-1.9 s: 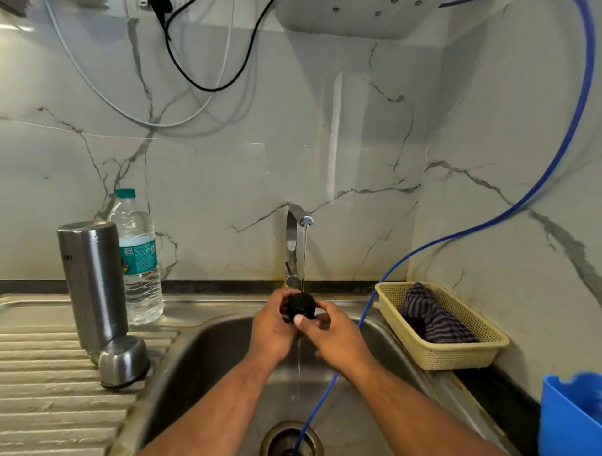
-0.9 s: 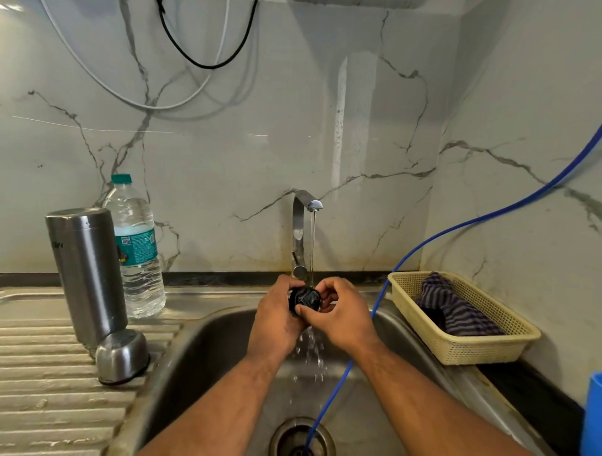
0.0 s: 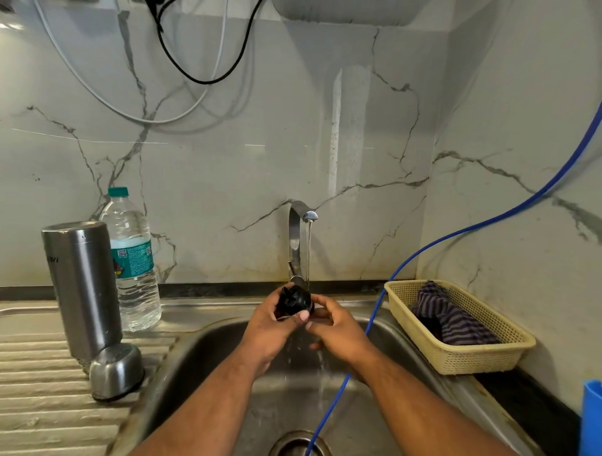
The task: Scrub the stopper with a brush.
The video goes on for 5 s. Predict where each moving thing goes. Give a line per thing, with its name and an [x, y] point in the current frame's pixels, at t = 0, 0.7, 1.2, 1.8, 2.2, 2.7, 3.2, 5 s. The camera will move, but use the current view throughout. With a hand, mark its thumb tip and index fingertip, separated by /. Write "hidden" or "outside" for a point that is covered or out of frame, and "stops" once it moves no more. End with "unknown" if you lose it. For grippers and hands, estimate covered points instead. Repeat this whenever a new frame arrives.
black flask stopper: [294, 302] [307, 299] [307, 296] [303, 303] [286, 317] [347, 357] [347, 359] [343, 363]
left hand: [308, 314]/[299, 287] [313, 309]/[303, 277] [308, 299]/[308, 286] [289, 298]/[315, 314] [291, 304]/[295, 315] [365, 388]/[352, 341] [366, 388]/[351, 341] [363, 394]/[348, 349]
right hand: [304, 320]/[307, 294] [309, 314]/[318, 294] [311, 311]/[320, 294] [301, 300]/[313, 288] [294, 319]/[304, 306] [527, 344]/[496, 321] outside outside

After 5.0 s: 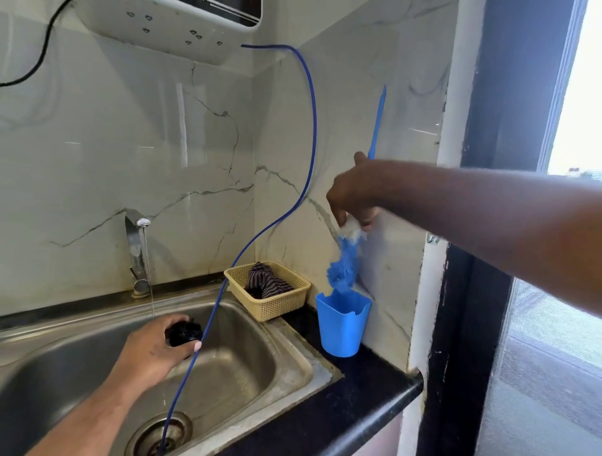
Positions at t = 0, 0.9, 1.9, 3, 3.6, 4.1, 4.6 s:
black flask stopper: [183, 333] [128, 346] [84, 344] [93, 317] [100, 312] [99, 308] [104, 298]
blue and white bottle brush: [360, 214] [199, 267] hidden [173, 301] [172, 291] [169, 293] [167, 299]
left hand: [199, 348]/[188, 322] [131, 323]/[142, 339] [72, 317]/[101, 318] [88, 300]/[100, 304] [92, 294]/[111, 301] [79, 290]/[109, 298] [104, 298]/[108, 289]
right hand: [365, 230]/[344, 223] [201, 288]/[186, 262] unknown

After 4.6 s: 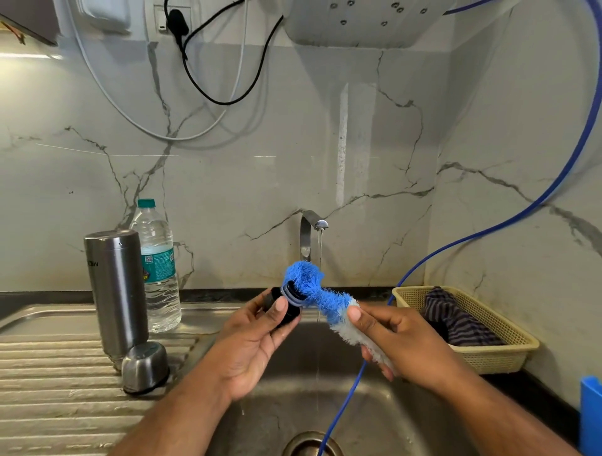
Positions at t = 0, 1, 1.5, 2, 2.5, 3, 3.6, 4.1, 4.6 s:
black flask stopper: [286, 304] [289, 304] [260, 303] [278, 313] [267, 323] [278, 346] [270, 324] [299, 328] [284, 329]
blue and white bottle brush: [354, 326] [349, 345] [336, 328] [337, 320] [320, 320] [316, 330] [337, 323] [344, 326] [332, 338]
left hand: [290, 309]/[287, 291] [304, 325]/[289, 288] [289, 298]/[257, 288] [268, 291]/[280, 301] [262, 306]/[279, 305] [273, 316]/[295, 326] [270, 310]/[290, 327] [290, 310]/[312, 316] [276, 302]/[298, 327]
right hand: [354, 306]/[337, 309] [342, 318]/[333, 345] [329, 337]/[323, 298] [327, 333]/[318, 296] [327, 344]/[294, 306] [331, 348]/[291, 317] [342, 327]/[327, 289] [337, 318]/[324, 317] [327, 332]/[308, 334]

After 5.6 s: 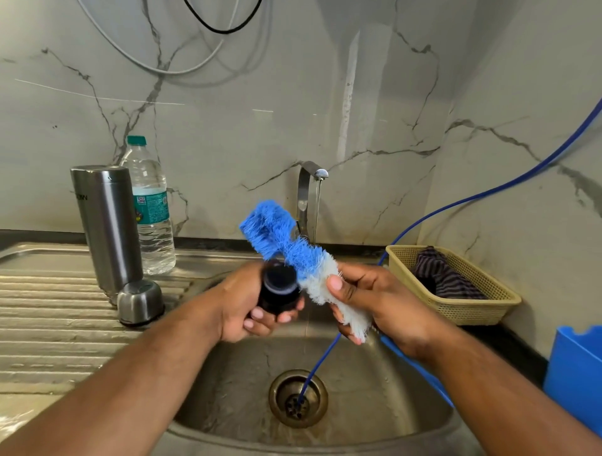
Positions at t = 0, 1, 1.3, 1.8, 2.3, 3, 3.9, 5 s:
black flask stopper: [279, 287] [291, 306] [305, 320] [300, 288] [270, 268] [281, 271] [287, 274] [281, 278]
blue and white bottle brush: [333, 287] [338, 289] [332, 286] [328, 270] [324, 274] [318, 270] [319, 267] [306, 272]
left hand: [287, 265]/[299, 310] [300, 279]/[308, 328] [313, 288]/[317, 336] [298, 256]/[318, 265] [257, 246]/[276, 257] [271, 246]/[291, 264] [277, 248]/[297, 268] [279, 241]/[303, 243]
right hand: [326, 281]/[311, 287] [334, 284]/[316, 285] [323, 283]/[306, 273] [320, 272]/[314, 243] [314, 278]/[312, 243] [321, 284]/[310, 239] [324, 281]/[311, 231] [312, 282]/[302, 232]

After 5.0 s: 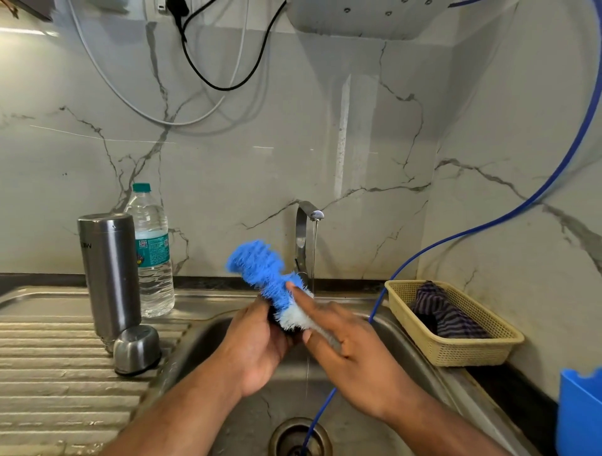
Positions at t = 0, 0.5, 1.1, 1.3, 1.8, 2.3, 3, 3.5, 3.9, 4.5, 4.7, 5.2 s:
black flask stopper: [279, 322] [291, 308] [289, 309] [298, 308] [293, 306] [287, 314] [287, 312] [287, 306] [295, 320] [294, 312] [282, 305] [275, 298]
blue and white bottle brush: [303, 317] [318, 306] [322, 309] [330, 304] [329, 310] [322, 312] [323, 308] [325, 305] [316, 310] [328, 307] [339, 292] [322, 312]
left hand: [276, 283]/[301, 284] [282, 284]/[313, 279] [303, 289]/[314, 285] [287, 295]/[311, 290] [287, 281]/[315, 285] [305, 287]/[315, 294] [310, 303]/[317, 297] [299, 299]/[310, 291] [294, 296]/[312, 286] [286, 273]/[318, 283] [323, 322]/[298, 275] [293, 323]/[290, 288]
right hand: [309, 326]/[299, 277] [326, 316]/[317, 270] [328, 320]/[316, 273] [334, 312]/[324, 267] [333, 317]/[322, 272] [329, 323]/[312, 275] [332, 322]/[315, 276] [329, 319]/[317, 272] [326, 322]/[312, 270] [331, 319]/[318, 273] [338, 305]/[334, 260] [321, 322]/[308, 281]

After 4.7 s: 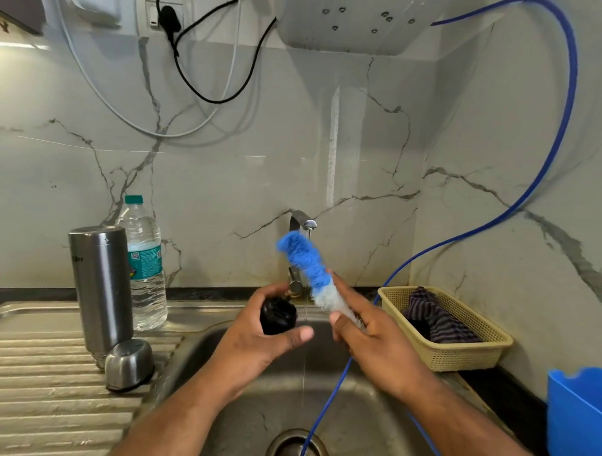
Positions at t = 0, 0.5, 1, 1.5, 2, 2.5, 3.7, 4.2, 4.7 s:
black flask stopper: [277, 315] [269, 308] [273, 316] [293, 333] [301, 343] [298, 336] hidden [275, 328] [286, 322]
blue and white bottle brush: [333, 301] [316, 321] [314, 325] [349, 296] [333, 317] [327, 310] [293, 338] [305, 331] [319, 319]
left hand: [318, 331]/[293, 284] [288, 333]/[284, 298] [289, 340]/[291, 316] [330, 367]/[310, 320] [316, 366]/[320, 332] [319, 360]/[317, 325] [302, 341]/[302, 319] [310, 342]/[308, 323] [310, 342]/[302, 320]
right hand: [332, 313]/[328, 270] [316, 332]/[303, 290] [313, 336]/[298, 297] [333, 305]/[341, 254] [306, 338]/[316, 279] [304, 333]/[318, 274] [300, 346]/[281, 306] [300, 342]/[288, 303] [313, 325]/[304, 295]

